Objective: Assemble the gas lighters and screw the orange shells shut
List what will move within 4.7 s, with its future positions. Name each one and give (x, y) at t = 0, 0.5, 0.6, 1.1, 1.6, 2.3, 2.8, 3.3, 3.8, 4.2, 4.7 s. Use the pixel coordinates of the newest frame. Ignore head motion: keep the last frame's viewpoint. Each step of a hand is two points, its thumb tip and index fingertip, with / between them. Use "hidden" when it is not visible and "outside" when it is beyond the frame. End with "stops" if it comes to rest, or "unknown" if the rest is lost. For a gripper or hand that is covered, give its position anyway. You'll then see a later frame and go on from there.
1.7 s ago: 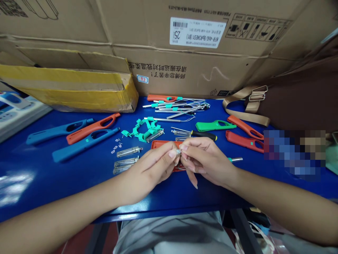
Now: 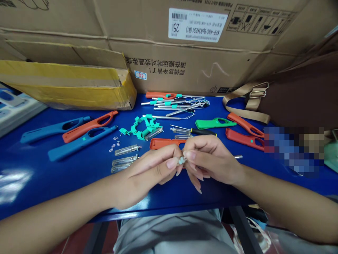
clear gas tank with valve: (181, 161) (182, 162) (182, 162) (180, 162) (179, 162) (180, 156) (181, 157) (177, 152) (173, 151) stops
left hand: (181, 158)/(177, 176) (181, 161)/(175, 177) (182, 161)/(174, 177) (181, 161)/(170, 179) (180, 161)/(168, 179) (179, 158)/(168, 171) (179, 159)/(173, 171) (176, 156)/(174, 161) (174, 154)/(171, 162) (175, 157)/(169, 165) (177, 155)/(176, 160)
right hand: (184, 153)/(194, 168) (186, 157)/(198, 171) (185, 158)/(198, 172) (182, 159)/(197, 173) (181, 161)/(194, 172) (182, 150)/(192, 162) (182, 151)/(192, 162) (189, 133)/(190, 152) (190, 166)/(188, 167) (187, 164)/(188, 164) (187, 156)/(188, 155)

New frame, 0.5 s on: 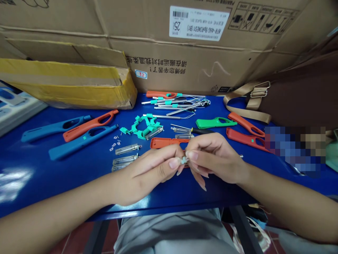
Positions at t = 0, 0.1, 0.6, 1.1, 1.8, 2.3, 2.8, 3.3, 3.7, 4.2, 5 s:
clear gas tank with valve: (183, 161) (183, 161) (181, 161) (180, 161) (181, 155) (182, 156) (178, 151) (174, 150) (175, 153) stops
left hand: (182, 160)/(176, 176) (182, 159)/(175, 176) (182, 160)/(171, 178) (181, 160)/(169, 178) (180, 156)/(169, 170) (179, 158)/(174, 169) (177, 155)/(174, 160) (175, 153)/(172, 161) (176, 156)/(169, 164) (178, 154)/(177, 159) (179, 158)/(179, 161)
right hand: (187, 156)/(199, 170) (186, 157)/(199, 171) (183, 158)/(198, 172) (182, 160)/(195, 171) (183, 149)/(193, 161) (183, 149)/(193, 161) (190, 132)/(191, 151) (191, 166)/(188, 167) (187, 164)/(189, 163) (187, 155)/(189, 154) (188, 157)/(185, 161)

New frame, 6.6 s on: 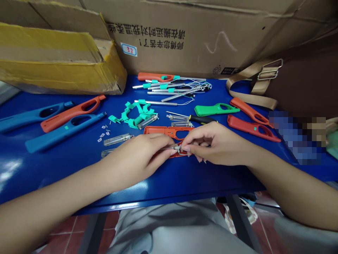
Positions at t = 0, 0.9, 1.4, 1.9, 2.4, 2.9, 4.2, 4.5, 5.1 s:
clear gas tank with valve: (171, 147) (171, 144) (171, 145) (172, 142) (170, 142) (171, 142) (169, 141) (165, 144) (164, 147)
left hand: (175, 151)/(174, 154) (173, 147)/(174, 149) (174, 149)/(175, 150) (175, 146)/(175, 149) (175, 144)/(177, 146) (176, 145)/(176, 150) (174, 144)/(174, 148) (170, 147)/(172, 148) (170, 151)/(175, 150)
right hand: (184, 149)/(183, 155) (184, 144)/(184, 148) (182, 145)/(182, 150) (180, 144)/(181, 147) (180, 139)/(180, 143) (179, 140)/(179, 144) (181, 139)/(180, 143) (181, 139)/(178, 143) (178, 143)/(179, 149)

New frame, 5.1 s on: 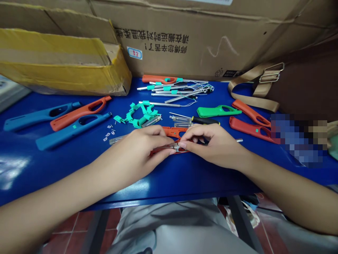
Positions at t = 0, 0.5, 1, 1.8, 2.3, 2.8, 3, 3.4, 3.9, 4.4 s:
clear gas tank with valve: (168, 147) (162, 149) (161, 147) (160, 149) (161, 152) stops
teal plastic trigger: hidden hidden hidden hidden hidden hidden (209, 134) (208, 133) (181, 143) (182, 140)
left hand: (174, 150)/(178, 150) (168, 153)/(170, 150) (164, 149)/(166, 149) (153, 150)/(154, 148) (162, 151)/(162, 144) (163, 150)/(165, 150) (161, 151)/(165, 150) (164, 154)/(170, 145) (180, 150)/(183, 145) (181, 148)/(182, 137)
right hand: (181, 143)/(182, 149) (185, 141)/(181, 143) (183, 147)/(175, 144) (186, 164)/(169, 150) (192, 143)/(176, 128) (203, 131)/(202, 133) (212, 136)/(212, 133) (214, 139)/(222, 141) (186, 145)/(189, 149) (185, 138)/(191, 147)

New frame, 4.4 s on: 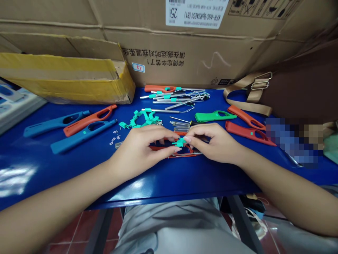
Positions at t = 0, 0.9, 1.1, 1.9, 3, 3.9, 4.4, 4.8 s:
teal plastic trigger: (181, 143) (181, 148) (180, 150) (178, 151) (177, 150) (179, 151) stops
left hand: (179, 149)/(180, 139) (170, 162)/(170, 145) (165, 158)/(168, 153) (166, 159)/(169, 156) (168, 158)/(173, 152) (167, 158)/(173, 151) (168, 157)/(173, 154) (170, 158)/(175, 159)
right hand: (183, 140)/(189, 148) (190, 150)/(190, 153) (189, 152)/(190, 155) (186, 153)/(187, 156) (186, 154)/(187, 157) (190, 153)/(192, 157) (188, 154)/(193, 159) (188, 156)/(189, 157)

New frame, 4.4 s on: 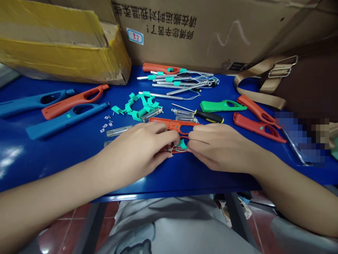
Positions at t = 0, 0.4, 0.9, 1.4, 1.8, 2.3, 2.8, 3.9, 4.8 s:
left hand: (168, 150)/(174, 147) (170, 151)/(176, 152) (171, 152)/(175, 144) (172, 152)/(178, 144) (171, 152)/(183, 141) (173, 151)/(181, 145) (169, 149)/(183, 137) (175, 148)/(178, 141) (165, 134)/(169, 124)
right hand: (191, 147)/(196, 153) (190, 149)/(191, 151) (186, 147)/(188, 147) (185, 149)/(187, 149) (186, 142)/(191, 145) (196, 142)/(196, 144) (191, 152)/(190, 143) (208, 143)/(208, 147) (193, 128)/(190, 117)

